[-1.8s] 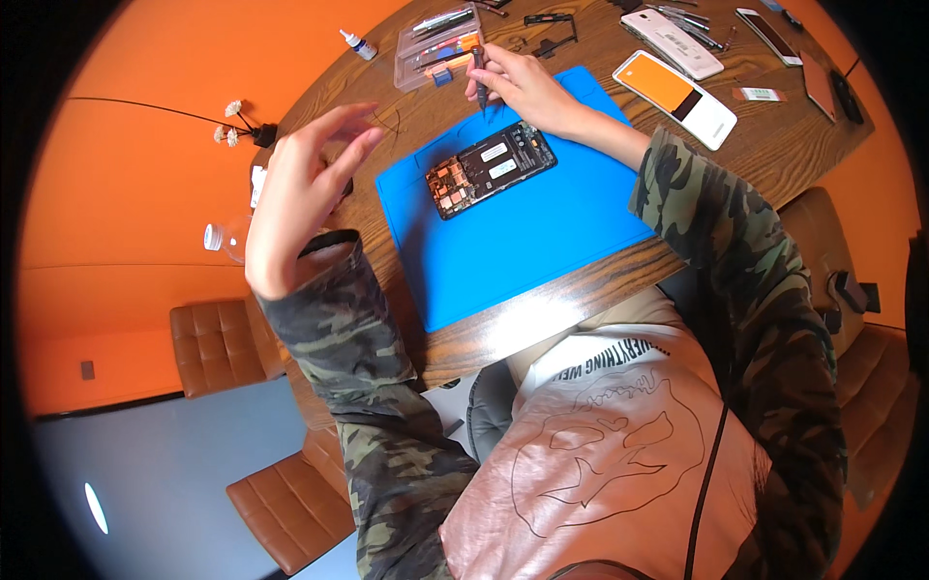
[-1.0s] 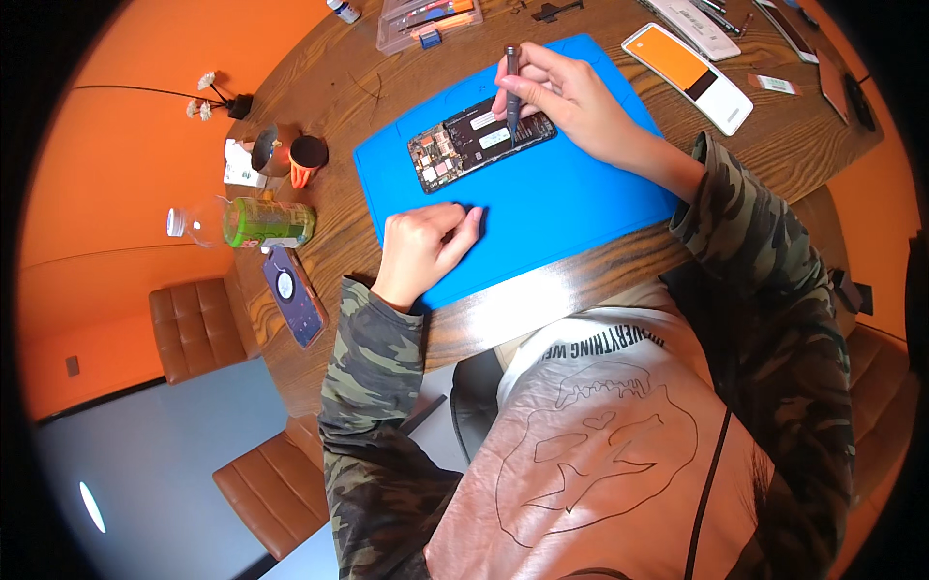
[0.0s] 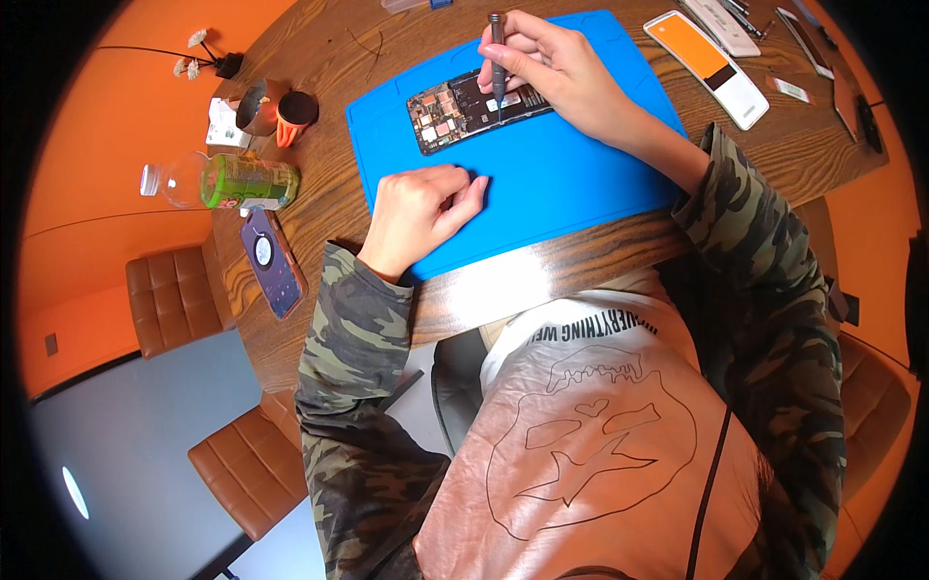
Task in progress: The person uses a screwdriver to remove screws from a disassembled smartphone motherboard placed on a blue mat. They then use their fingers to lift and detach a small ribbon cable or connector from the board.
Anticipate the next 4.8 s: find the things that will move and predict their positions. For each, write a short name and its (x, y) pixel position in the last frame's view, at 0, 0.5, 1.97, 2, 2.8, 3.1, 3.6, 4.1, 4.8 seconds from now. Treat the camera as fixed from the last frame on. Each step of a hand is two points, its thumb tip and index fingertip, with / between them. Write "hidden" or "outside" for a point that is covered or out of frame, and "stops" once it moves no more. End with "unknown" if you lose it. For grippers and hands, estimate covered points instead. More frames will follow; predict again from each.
dark gray precision screwdriver: (498, 65) (498, 68) (505, 56) (508, 55) (533, 63) (523, 51) (525, 52) (523, 61) (521, 63)
left hand: (485, 187)/(455, 202) (486, 185)/(457, 198) (407, 86)/(394, 67) (411, 87)/(393, 66) (473, 141)/(435, 75) stops
right hand: (487, 53)/(485, 59) (485, 55)/(486, 62) (495, 47)/(510, 52) (497, 48)/(513, 51) (527, 62)/(518, 66) (521, 45)/(508, 51) (518, 47)/(514, 57) (514, 54)/(503, 67) (511, 58)/(509, 71)

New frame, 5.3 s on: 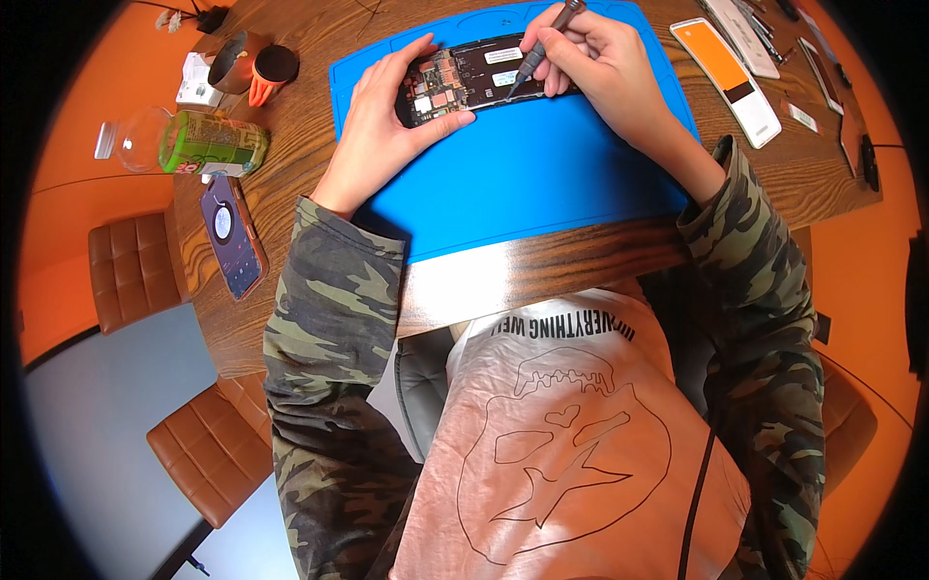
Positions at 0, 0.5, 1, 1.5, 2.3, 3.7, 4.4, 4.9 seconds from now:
dark gray precision screwdriver: (543, 48) (543, 47) (508, 47) (500, 48) (502, 49) (514, 43) (489, 50) (490, 51)
right hand: (533, 40)/(527, 52) (529, 38)/(521, 52) (483, 51)/(494, 57) (485, 55)/(497, 52) (466, 66)/(482, 58) (468, 31)/(490, 28) (459, 47)/(478, 40) (474, 49)/(496, 44)

